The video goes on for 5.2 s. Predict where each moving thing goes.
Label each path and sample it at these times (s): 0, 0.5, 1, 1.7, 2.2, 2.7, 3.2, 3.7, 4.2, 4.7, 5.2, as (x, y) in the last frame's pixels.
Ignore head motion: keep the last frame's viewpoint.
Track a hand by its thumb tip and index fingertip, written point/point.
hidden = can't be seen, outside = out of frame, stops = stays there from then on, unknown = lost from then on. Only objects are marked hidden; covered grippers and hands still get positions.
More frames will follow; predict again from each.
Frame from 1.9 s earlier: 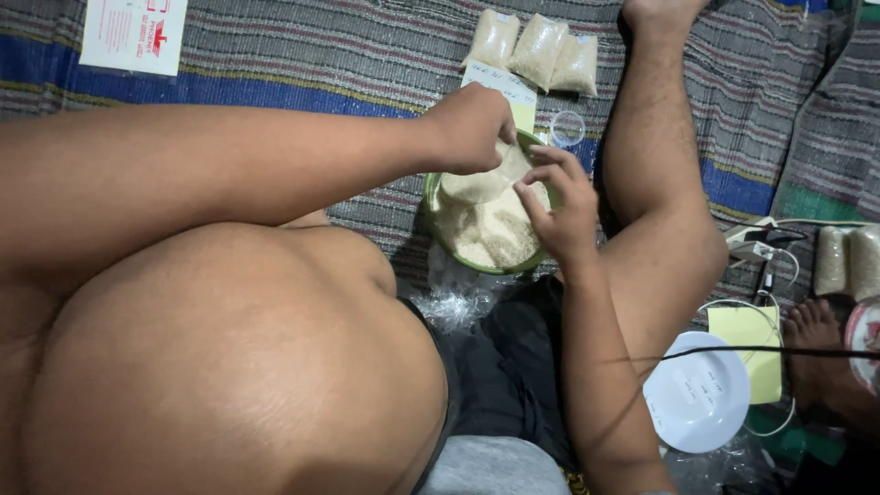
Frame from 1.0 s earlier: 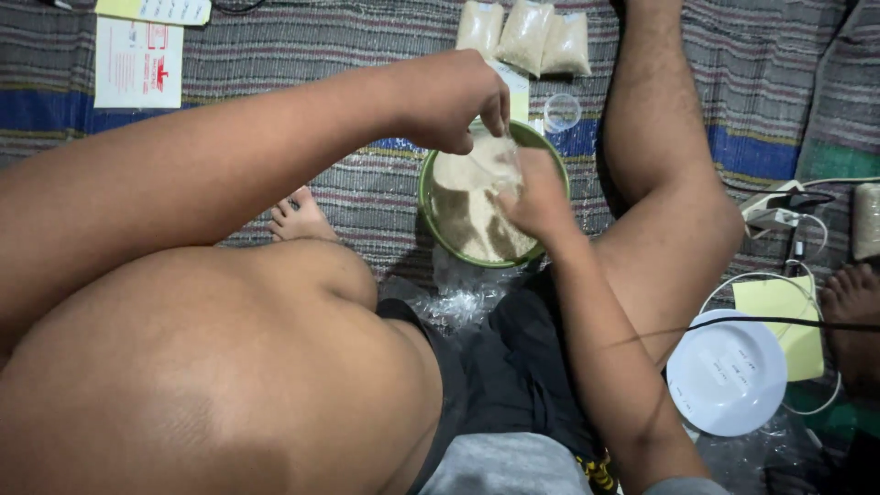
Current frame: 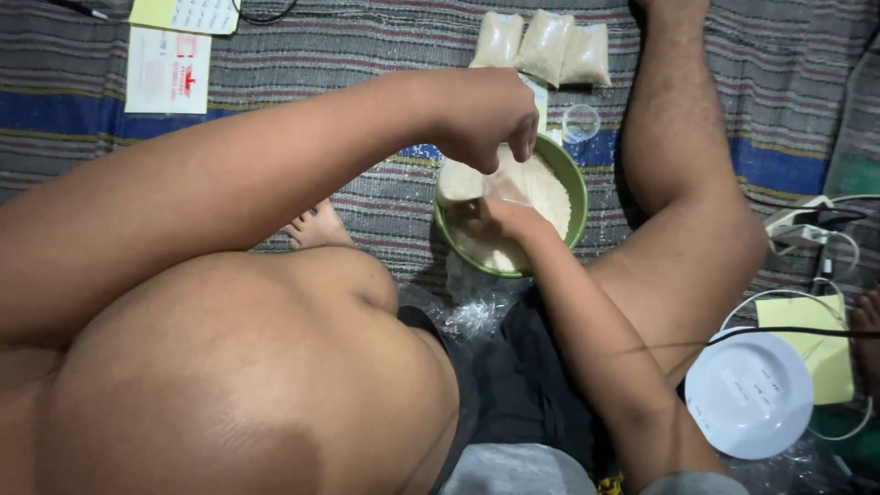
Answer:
left hand: (480, 151)/(520, 158) (483, 166)/(521, 162) (477, 171)/(507, 164) (489, 177)/(514, 165) (496, 182)/(521, 172) (487, 185)/(513, 176) (486, 180)/(511, 167) (472, 176)/(498, 166) (466, 165)/(486, 166) (464, 167)/(489, 159) (463, 156)/(486, 155)
right hand: (473, 230)/(458, 212) (517, 232)/(534, 182) (504, 208)/(507, 192) (580, 135)/(557, 118) (579, 142)/(555, 113) (568, 141)/(546, 109) (561, 152)/(545, 117) (499, 176)/(508, 154) (517, 169)/(522, 166) (521, 178)/(520, 167) (521, 172)/(519, 155)

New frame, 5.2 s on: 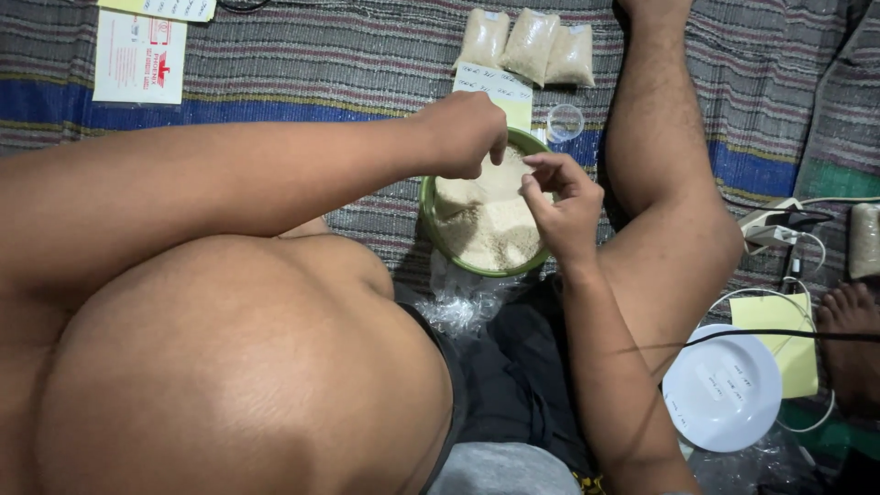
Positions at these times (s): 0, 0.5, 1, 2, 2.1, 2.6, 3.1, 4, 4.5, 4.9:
left hand: (469, 161)/(491, 161) (456, 163)/(493, 156) (470, 180)/(500, 167) (478, 194)/(511, 175) (480, 192)/(511, 172) (481, 196)/(512, 173) (482, 195)/(511, 171) (486, 194)/(510, 164) (477, 193)/(507, 168) (480, 194)/(513, 171)
right hand: (526, 179)/(524, 162) (505, 227)/(511, 175) (538, 164)/(524, 156) (584, 143)/(557, 107) (582, 144)/(556, 107) (577, 153)/(555, 108) (571, 157)/(553, 108) (566, 166)/(548, 102) (490, 230)/(500, 194) (552, 166)/(540, 148)

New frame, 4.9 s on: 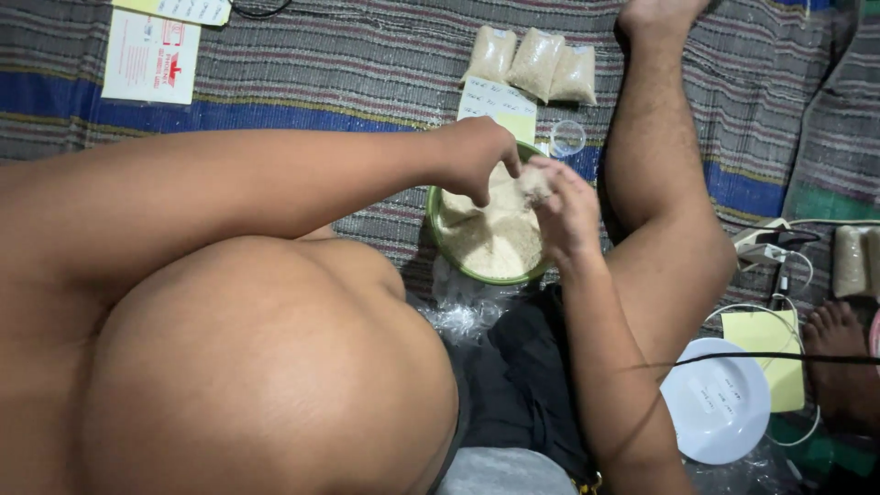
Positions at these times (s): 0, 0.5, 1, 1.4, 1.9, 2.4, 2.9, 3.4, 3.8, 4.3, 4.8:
right hand: (549, 176)/(537, 158) (576, 164)/(555, 128) (564, 179)/(553, 131) (521, 187)/(523, 155) (508, 194)/(515, 202) (480, 238)/(482, 221) (541, 180)/(523, 173) (575, 161)/(549, 134) (569, 163)/(549, 131) stops

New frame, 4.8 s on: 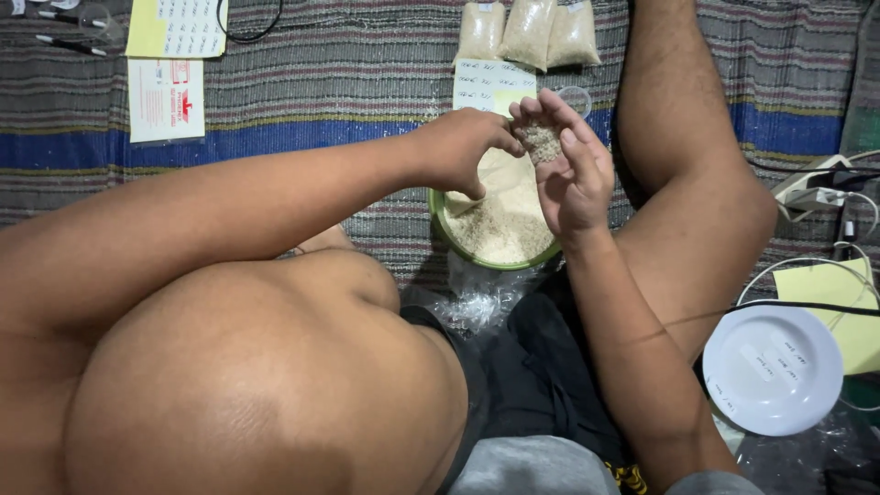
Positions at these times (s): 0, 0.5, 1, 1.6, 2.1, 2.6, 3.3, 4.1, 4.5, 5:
left hand: (469, 193)/(519, 155) (472, 196)/(517, 151) (478, 187)/(515, 150) (479, 186)/(508, 151) (477, 185)/(508, 154) (473, 182)/(501, 156) (460, 176)/(504, 146) (449, 165)/(493, 147) (459, 178)/(509, 154) (475, 181)/(517, 151)
right hand: (564, 138)/(546, 95) (561, 151)/(547, 95) (556, 157)/(548, 98) (573, 183)/(558, 99) (521, 218)/(544, 112) (512, 166)/(522, 162) (517, 197)/(522, 172) (512, 227)/(510, 187) (550, 149)/(532, 144) (582, 131)/(558, 90)

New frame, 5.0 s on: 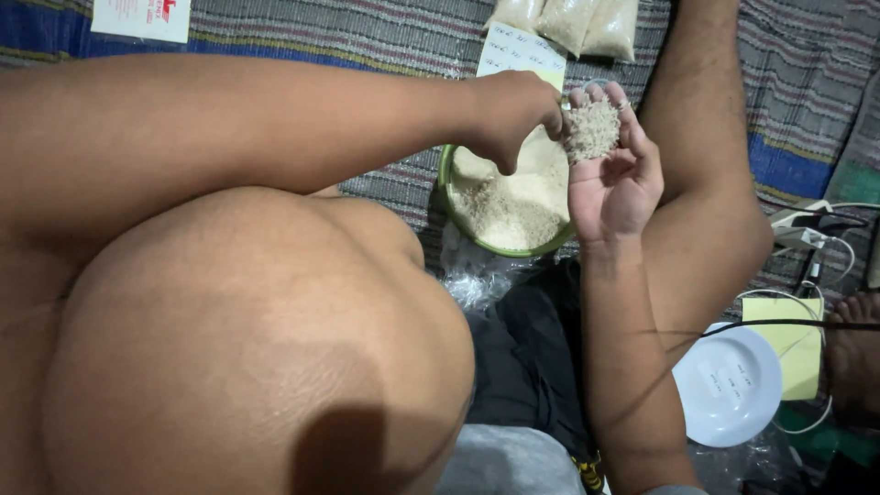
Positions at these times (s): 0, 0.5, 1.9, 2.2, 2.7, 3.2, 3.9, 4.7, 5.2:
small clear plastic bag of rice: (495, 161) (510, 161) (510, 161) (522, 158) (520, 149) (519, 152) stops
left hand: (500, 162)/(547, 140) (501, 166)/(551, 143) (505, 165)/(549, 135) (509, 163)/(533, 128) (500, 147)/(541, 123) (493, 146)/(535, 126) stops
right hand: (633, 132)/(614, 87) (636, 136)/(618, 89) (618, 143)/(611, 76) (598, 164)/(594, 79) (505, 205)/(508, 171) (579, 136)/(563, 122) (620, 119)/(595, 80) (613, 122)/(598, 71) (603, 123)/(593, 74)

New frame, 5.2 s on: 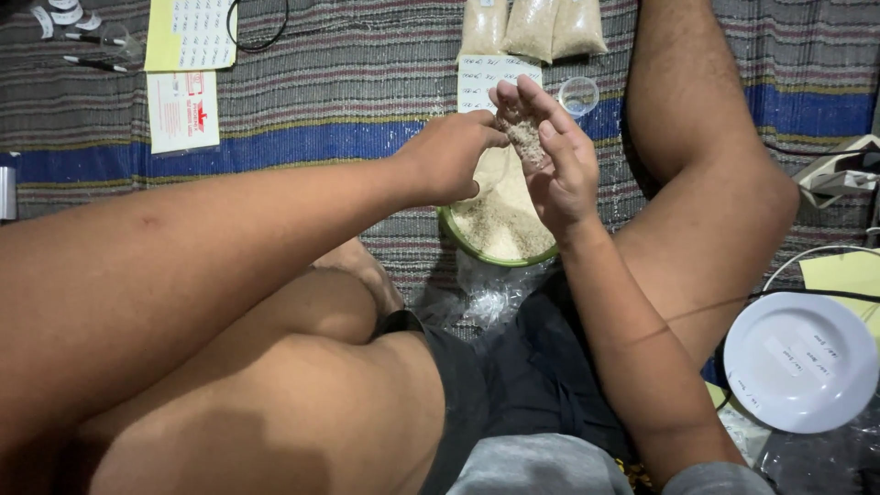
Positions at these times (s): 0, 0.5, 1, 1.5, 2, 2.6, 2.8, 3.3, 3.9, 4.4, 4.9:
small clear plastic bag of rice: (485, 175) (485, 176) (487, 174) (486, 172) (488, 177) (476, 179) (468, 167) (463, 170) (475, 170) stops
left hand: (465, 186)/(499, 142) (466, 185)/(499, 143) (465, 181)/(501, 141) (465, 177)/(500, 144) (459, 157)/(479, 158) (453, 147)/(475, 146) (435, 146)/(476, 139) (420, 160)/(457, 143) (454, 165)/(492, 145) (470, 158)/(501, 137) (467, 153)/(501, 136)
right hand: (540, 129)/(522, 81) (540, 135)/(522, 79) (545, 144)/(527, 82) (549, 162)/(520, 95) (510, 158)/(520, 165) (502, 213)/(503, 190) (506, 197)/(506, 179) (510, 203)/(508, 183) (576, 102)/(545, 81) (565, 109)/(538, 75) (554, 118)/(534, 76)

